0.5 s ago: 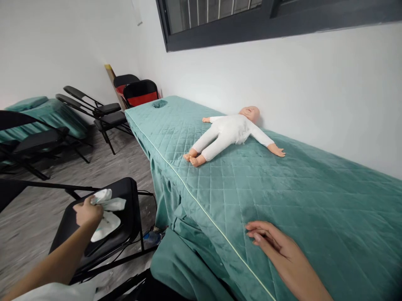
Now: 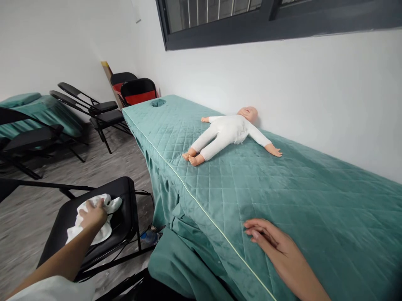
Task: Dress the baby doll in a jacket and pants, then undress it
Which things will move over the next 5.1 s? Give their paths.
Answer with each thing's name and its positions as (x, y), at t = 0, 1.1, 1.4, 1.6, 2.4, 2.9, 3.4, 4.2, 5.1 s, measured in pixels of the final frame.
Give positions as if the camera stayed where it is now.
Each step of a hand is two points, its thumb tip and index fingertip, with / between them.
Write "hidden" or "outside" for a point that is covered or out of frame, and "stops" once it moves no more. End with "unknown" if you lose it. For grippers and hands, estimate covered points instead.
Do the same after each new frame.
small white cloth: (94, 220) hidden hidden hidden (155, 210) hidden hidden hidden hidden
cream baby jacket: hidden outside outside outside (357, 281) outside outside hidden outside
cream patterned baby pants: hidden hidden hidden outside (387, 188) hidden hidden hidden hidden
left hand: (108, 208)/(105, 203) (341, 255)/(351, 251) (337, 247)/(346, 251) (336, 246)/(347, 252) (312, 196)/(304, 183) (323, 203)/(314, 200) (321, 201)/(317, 206) unknown

